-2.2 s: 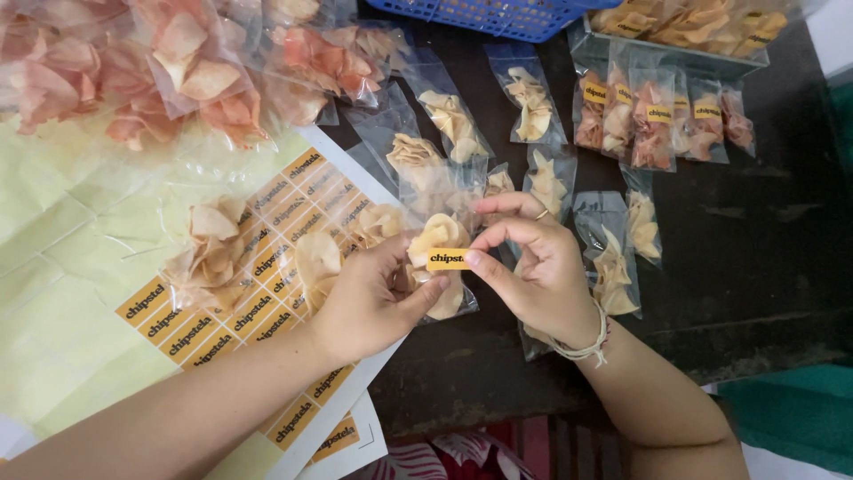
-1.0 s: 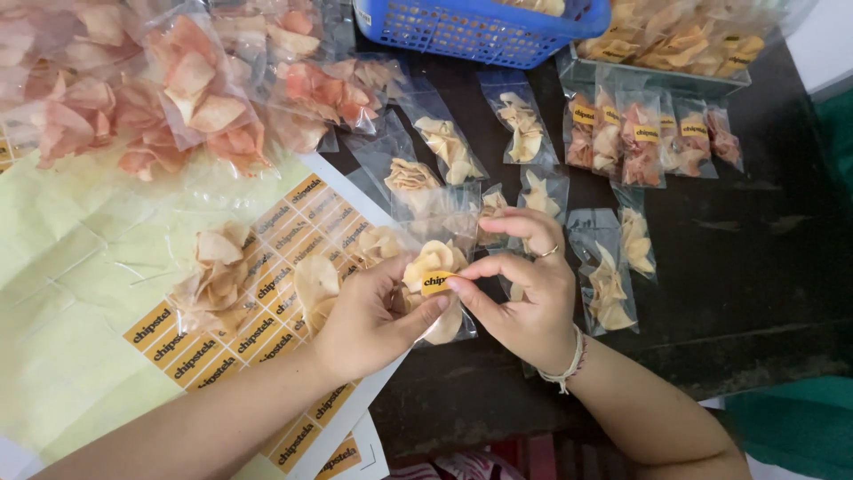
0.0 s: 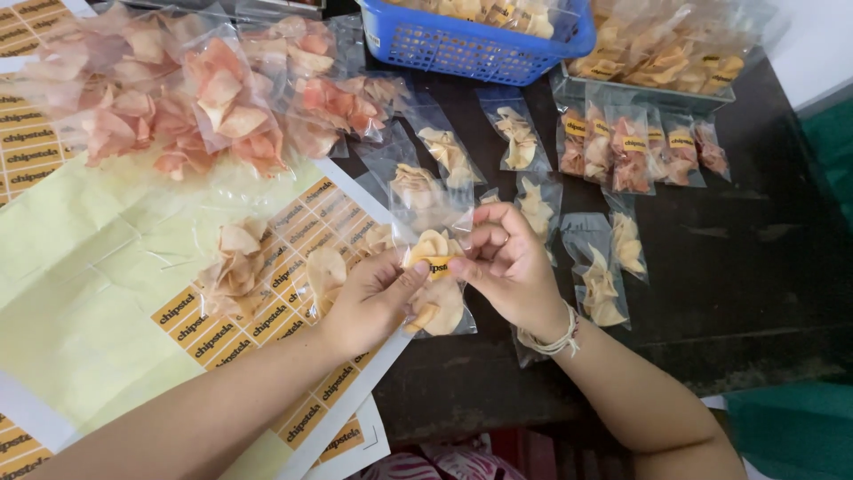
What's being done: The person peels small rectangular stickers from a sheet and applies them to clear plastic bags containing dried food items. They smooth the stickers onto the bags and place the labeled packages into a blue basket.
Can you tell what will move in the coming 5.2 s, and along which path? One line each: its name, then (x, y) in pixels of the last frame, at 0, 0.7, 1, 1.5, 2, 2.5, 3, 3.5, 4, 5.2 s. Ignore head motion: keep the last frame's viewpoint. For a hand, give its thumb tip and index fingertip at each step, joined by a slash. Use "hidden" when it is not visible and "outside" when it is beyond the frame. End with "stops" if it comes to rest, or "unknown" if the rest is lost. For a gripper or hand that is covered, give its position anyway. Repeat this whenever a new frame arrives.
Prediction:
left hand: (421, 260)/(434, 278) (434, 274)/(435, 279) (434, 273)/(435, 279) (414, 271)/(424, 282) (418, 268)/(421, 291) (406, 256)/(415, 292) (422, 276)/(419, 290) (407, 264)/(418, 267) (419, 266)/(428, 277) (402, 271)/(406, 222)
right hand: (454, 263)/(478, 218) (444, 280)/(466, 208) (452, 273)/(472, 209) (455, 273)/(467, 206) (450, 264)/(473, 208) (458, 268)/(472, 204) (448, 280)/(472, 203) (458, 267)/(469, 199) (453, 268)/(471, 202) (446, 272)/(460, 207)

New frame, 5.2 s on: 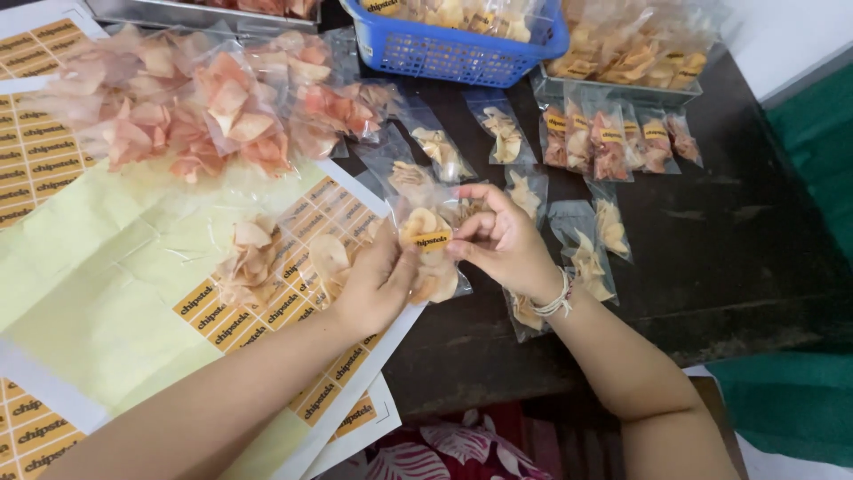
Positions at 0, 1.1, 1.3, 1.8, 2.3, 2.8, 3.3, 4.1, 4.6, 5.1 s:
clear bag of round pale chips: (428, 241) outside outside outside (492, 6) (534, 20) hidden hidden hidden hidden
yellow chipstela sticker: (432, 240) outside outside (477, 20) hidden hidden hidden hidden hidden hidden
small clear bag of pale chips: (610, 225) (610, 225) (610, 225) (610, 225) (610, 225) (610, 225) (602, 235) (587, 253) (546, 224) (536, 223)
left hand: (406, 249)/(407, 207) (430, 291)/(445, 265) (438, 297)/(456, 281) (438, 294)/(452, 280) (444, 300)/(455, 285) (447, 296)/(458, 273) (450, 302)/(456, 276) (454, 306)/(454, 281) (457, 316)/(455, 275) (336, 371)/(333, 320)
right hand: (446, 249)/(455, 191) outside (502, 3)/(503, 4) (495, 21)/(494, 28) (524, 20)/(512, 3) (478, 243)/(471, 192) (569, 211)/(582, 168) (584, 266)/(601, 219) (546, 238)/(553, 203) (532, 231)/(539, 197)

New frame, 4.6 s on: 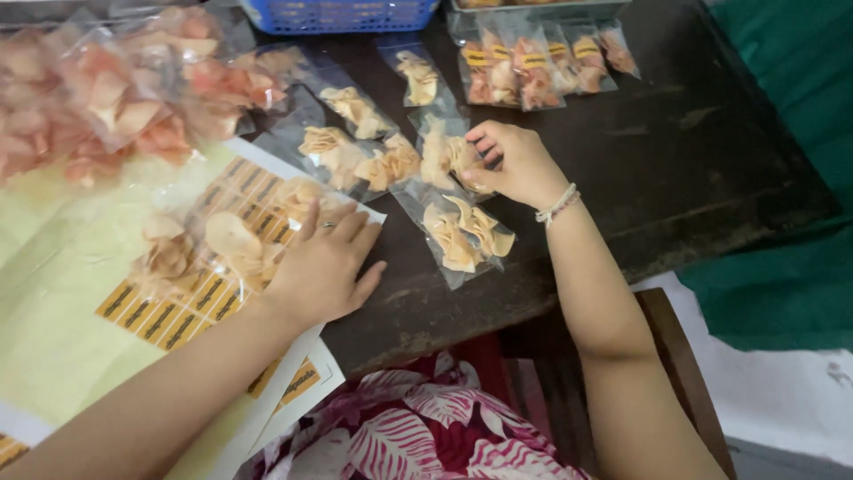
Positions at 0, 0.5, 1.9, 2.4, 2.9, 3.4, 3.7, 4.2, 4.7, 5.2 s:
small clear bag of pale chips: (465, 161) (445, 160) (448, 176) stops
partly used sticker sheet with pale yellow backing: (113, 267) (113, 267) (129, 289) (131, 286) (119, 290) (113, 294) stops
left hand: (382, 268)/(376, 229) (258, 339)/(245, 291) (236, 458)/(188, 379) (216, 475)/(136, 387) (232, 467)/(149, 381) (251, 445)/(222, 374) (244, 439)/(216, 385) (240, 436)/(217, 386) (233, 432)/(216, 388) (232, 424)/(219, 402)
right hand: (466, 175)/(468, 138) (444, 170)/(444, 133) (227, 429)/(197, 376) (157, 373)/(137, 322) (192, 409)/(175, 369) (235, 417)/(218, 375) (231, 421)/(221, 385) (226, 425)/(211, 396) (219, 423)/(212, 397) (212, 419)/(210, 407)

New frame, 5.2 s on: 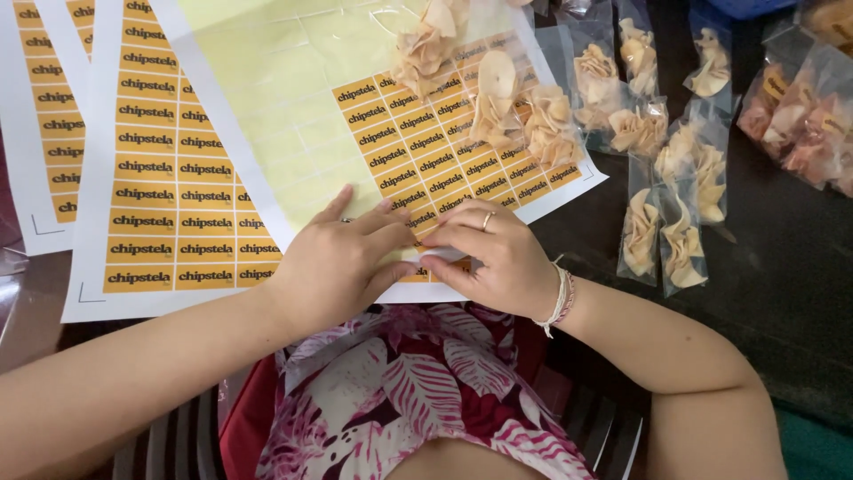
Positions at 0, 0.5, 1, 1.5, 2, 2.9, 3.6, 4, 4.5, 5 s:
yellow chipstela sticker: (429, 244) (428, 241) (429, 241) (436, 236) (446, 226) (451, 222) (465, 232) (480, 223) (529, 186) (643, 174)
left hand: (414, 269)/(411, 242) (412, 268)/(411, 238) (413, 275)/(411, 230) (413, 276)/(412, 229) (413, 277)/(414, 238) (413, 279)/(414, 240) (437, 265)/(437, 230) (451, 244)/(451, 227) (499, 187)/(501, 184) (619, 173)/(620, 167)
right hand: (419, 254)/(425, 243) (419, 249)/(423, 248) (423, 244)/(428, 247) (437, 234)/(442, 243) (457, 219)/(456, 231) (461, 216)/(459, 227) (463, 229)/(469, 239) (481, 251)/(496, 249) (546, 212)/(558, 185) (651, 183)/(662, 166)

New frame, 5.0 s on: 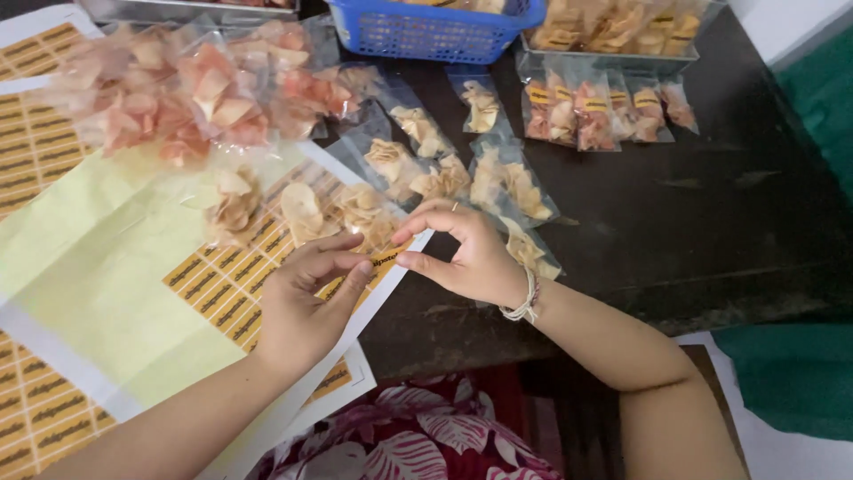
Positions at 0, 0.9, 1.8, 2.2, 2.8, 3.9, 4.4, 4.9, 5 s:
yellow chipstela sticker: (386, 256) (484, 185) (501, 144) (497, 127) (513, 105) (501, 121) stops
clear bag of pointed pale chips: (528, 249) (528, 249) (528, 249) (509, 242) (478, 218) (452, 192) stops
left hand: (367, 264)/(370, 258) (448, 231)/(450, 207) (467, 240)/(472, 203) (472, 218)/(470, 199) (469, 219)/(447, 161) (460, 219)/(439, 175) (435, 186)/(440, 179) (419, 174)/(436, 170) (452, 198)/(441, 167)
right hand: (396, 260)/(398, 243) (498, 184)/(502, 182) (508, 198)/(512, 139) (498, 185)/(507, 129) (490, 164)/(520, 107) (469, 175)/(516, 119) stops

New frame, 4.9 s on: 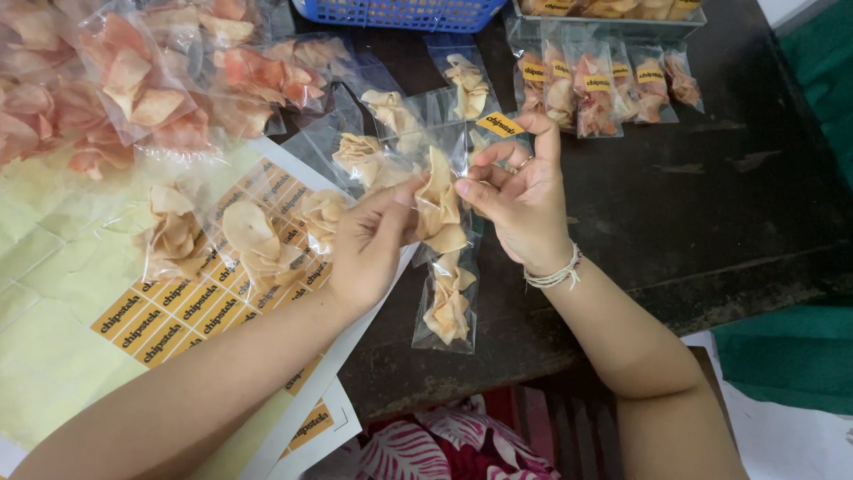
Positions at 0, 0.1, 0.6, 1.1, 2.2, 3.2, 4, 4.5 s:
yellow chipstela sticker: (500, 125) (499, 127) (451, 195) (442, 214) (439, 213) (435, 210) (433, 212) (426, 217)
left hand: (402, 191)/(422, 183) (443, 219)/(428, 179) (439, 225)/(422, 180) (445, 229)/(430, 178) (445, 228)/(431, 181) (416, 203)/(425, 184) (411, 200)/(425, 185) (440, 220)/(423, 201)
right hand: (462, 184)/(520, 121) (463, 185)/(518, 121) (463, 193)/(465, 191) (453, 212)/(458, 209) (452, 209)/(456, 209) (444, 207)/(453, 202) (447, 210)/(453, 206) (444, 219)/(450, 208)

